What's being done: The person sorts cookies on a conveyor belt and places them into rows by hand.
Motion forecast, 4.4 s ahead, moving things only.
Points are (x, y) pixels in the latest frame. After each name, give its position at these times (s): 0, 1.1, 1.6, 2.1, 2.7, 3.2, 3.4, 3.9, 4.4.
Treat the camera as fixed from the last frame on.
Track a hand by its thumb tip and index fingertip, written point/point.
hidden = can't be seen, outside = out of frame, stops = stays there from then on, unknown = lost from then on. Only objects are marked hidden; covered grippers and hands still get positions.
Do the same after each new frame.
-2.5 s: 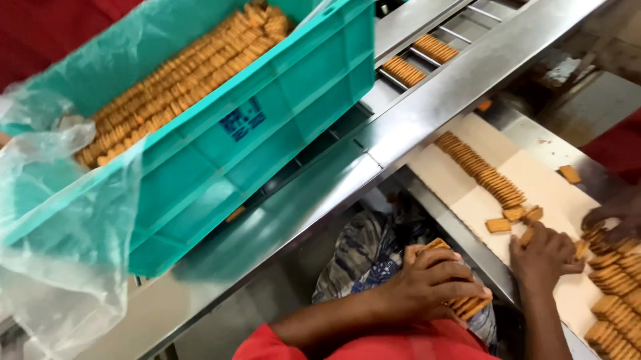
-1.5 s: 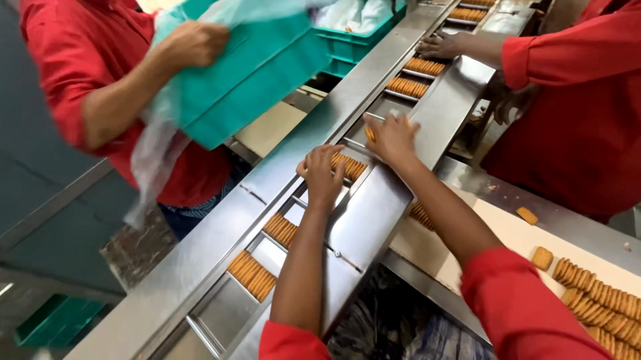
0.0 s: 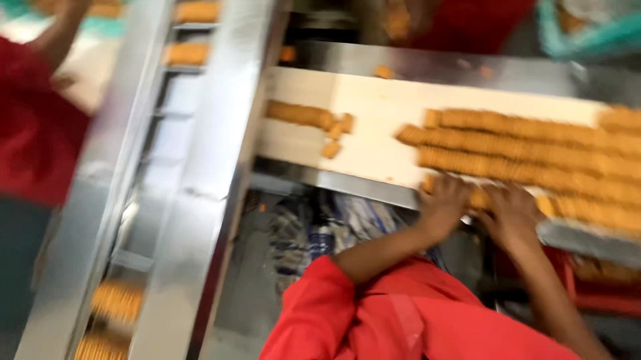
stack of golden cookies: (446, 190) (122, 108) (160, 55) hidden hidden hidden hidden hidden hidden
stack of golden cookies: (498, 199) (168, 41) (168, 41) hidden hidden hidden hidden hidden hidden
stack of golden cookies: hidden hidden (401, 152) (377, 162) (85, 214) (77, 164) (77, 164) hidden hidden
stack of golden cookies: hidden hidden (454, 157) (414, 168) (123, 127) (81, 116) (81, 116) hidden hidden
stack of golden cookies: hidden hidden hidden hidden hidden hidden hidden (479, 172) (491, 189)
stack of golden cookies: hidden hidden hidden hidden hidden hidden hidden (539, 177) (547, 200)
left hand: (471, 212)/(469, 184) (99, 102)/(86, 86) (385, 183)/(387, 151) (403, 179)/(401, 155) (125, 206)/(109, 189) (125, 189)/(125, 183) (259, 177)/(260, 157) (422, 199)/(434, 179) (473, 209)/(488, 176)
right hand: (474, 216)/(486, 185) (169, 87)/(158, 79) (432, 177)/(446, 148) (406, 183)/(409, 153) (164, 143)/(141, 117) (226, 152)/(213, 145) (306, 201)/(285, 198) (465, 201)/(474, 183) (528, 217)/(544, 188)

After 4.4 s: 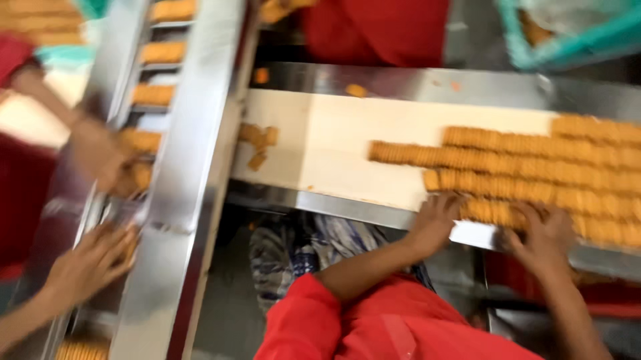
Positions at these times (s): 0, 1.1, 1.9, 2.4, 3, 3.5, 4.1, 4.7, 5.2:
stack of golden cookies: (466, 208) outside outside hidden hidden hidden hidden hidden hidden
stack of golden cookies: (519, 216) (86, 356) hidden hidden hidden hidden hidden hidden hidden
stack of golden cookies: hidden hidden hidden (392, 165) (375, 177) (345, 159) (85, 333) (107, 220) (107, 220)
stack of golden cookies: hidden hidden hidden (439, 166) (417, 174) (378, 165) (232, 219) outside (34, 280)
left hand: (450, 228)/(462, 196) outside outside (323, 223)/(324, 206) (393, 193)/(381, 162) (368, 178)/(367, 153) (75, 359)/(67, 347) outside (204, 287)/(201, 274)
right hand: (502, 233)/(515, 205) outside (115, 271)/(91, 275) (389, 203)/(387, 181) (408, 194)/(411, 162) (378, 180)/(381, 156) (248, 230)/(227, 204) (40, 340)/outside (313, 176)/(313, 142)

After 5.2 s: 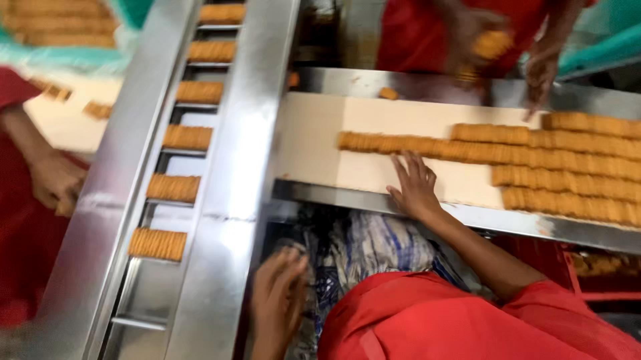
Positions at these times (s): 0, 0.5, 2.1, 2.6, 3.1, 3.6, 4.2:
stack of golden cookies: (361, 142) (375, 159) (160, 343) (168, 331) hidden hidden hidden
stack of golden cookies: (411, 146) (420, 164) (488, 95) (469, 125) (225, 286) (187, 210) hidden
left hand: (300, 277)/(301, 262) (392, 173)/(389, 151) (180, 352)/(170, 328) (192, 327)/(175, 308) (321, 293)/(327, 279) (319, 323)/(326, 294) (429, 237)/(438, 228)
right hand: (388, 186)/(394, 152) (407, 179)/(414, 148) (518, 103)/(492, 77) (493, 111)/(475, 99) (247, 290)/(209, 276) (246, 210)/(233, 199) (454, 235)/(444, 224)

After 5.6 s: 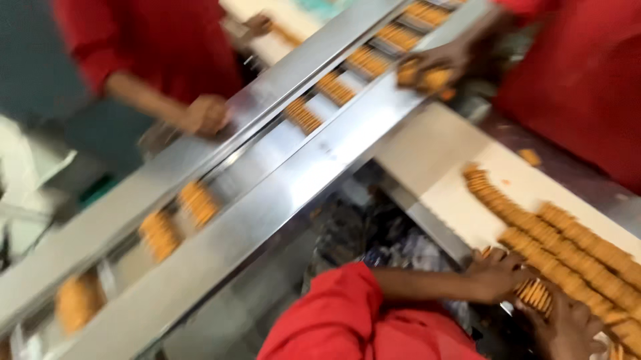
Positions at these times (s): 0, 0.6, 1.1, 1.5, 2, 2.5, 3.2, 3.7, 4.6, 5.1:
stack of golden cookies: (498, 267) (223, 214) (236, 180) hidden hidden hidden hidden hidden hidden hidden
stack of golden cookies: (541, 298) (307, 130) (311, 126) hidden hidden hidden hidden hidden hidden hidden
stack of golden cookies: hidden hidden hidden hidden hidden (565, 205) (510, 243) (491, 248) (286, 140) (264, 150)
stack of golden cookies: hidden hidden hidden hidden hidden (619, 236) (538, 289) (529, 275) (339, 186) (298, 124)
left hand: (521, 310)/(536, 279) (255, 231)/(248, 208) (258, 216)/(258, 195) (337, 250)/(355, 218) (367, 242)/(384, 231) (372, 244)/(393, 228) (493, 270)/(512, 248) (498, 276)/(507, 254) (285, 145)/(296, 118) (248, 103)/(254, 91)
right hand: (520, 312)/(548, 282) (301, 147)/(298, 124) (364, 182)/(359, 163) (495, 152)/(525, 134) (424, 177)/(420, 174) outside (506, 286)/(535, 269) (506, 281)/(525, 261) (334, 207)/(328, 177) (328, 127)/(314, 110)

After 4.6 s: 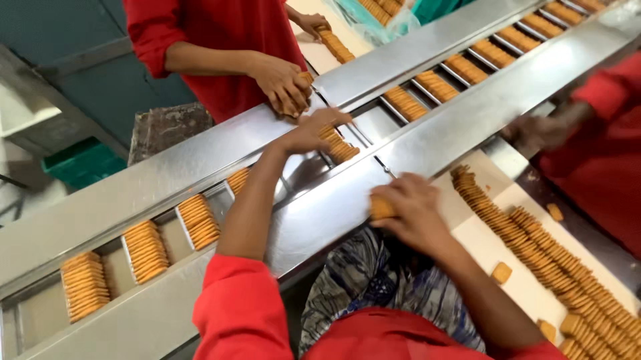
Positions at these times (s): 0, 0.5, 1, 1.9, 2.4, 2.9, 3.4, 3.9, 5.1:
stack of golden cookies: (337, 145) (306, 149) hidden hidden hidden hidden hidden hidden hidden
stack of golden cookies: (387, 206) (344, 128) hidden hidden hidden hidden hidden hidden hidden
stack of golden cookies: hidden hidden (581, 358) outside (582, 351) (566, 345) (554, 321) (535, 320) (421, 226)
stack of golden cookies: hidden hidden outside outside outside outside outside (584, 359) (460, 226)
left hand: (327, 147)/(346, 122) (298, 94)/(309, 83) (431, 200)/(449, 197) (524, 345)/(565, 337) (522, 329)/(550, 318) (510, 321)/(538, 312) (499, 303)/(528, 296) (504, 331)/(526, 306) (436, 245)/(433, 211)
right hand: (376, 227)/(376, 194) (376, 138)/(365, 117) (429, 299)/(416, 285) outside outside outside/(568, 354) outside/(563, 340) (523, 348)/(552, 330) (435, 243)/(446, 209)

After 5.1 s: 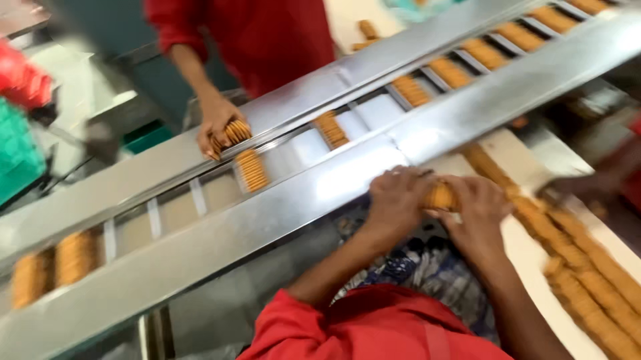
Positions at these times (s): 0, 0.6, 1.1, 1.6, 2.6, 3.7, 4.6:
stack of golden cookies: (411, 192) (333, 162) (356, 129) hidden hidden hidden hidden
stack of golden cookies: (453, 197) (379, 105) (387, 100) hidden hidden hidden hidden
stack of golden cookies: hidden hidden hidden hidden (498, 261) (356, 129) hidden
stack of golden cookies: hidden hidden hidden hidden (521, 297) (456, 187) (451, 59)
left hand: (434, 219)/(431, 185) (338, 176)/(345, 156) (364, 145)/(369, 131) (461, 164)/(488, 148) (508, 303)/(526, 279) (373, 133)/(375, 113) (387, 220)/(401, 210)
right hand: (433, 218)/(445, 184) (389, 106)/(387, 90) (417, 116)/(409, 108) (408, 205)/(408, 190) (496, 296)/(527, 284) (447, 201)/(460, 172) (455, 55)/(455, 40)

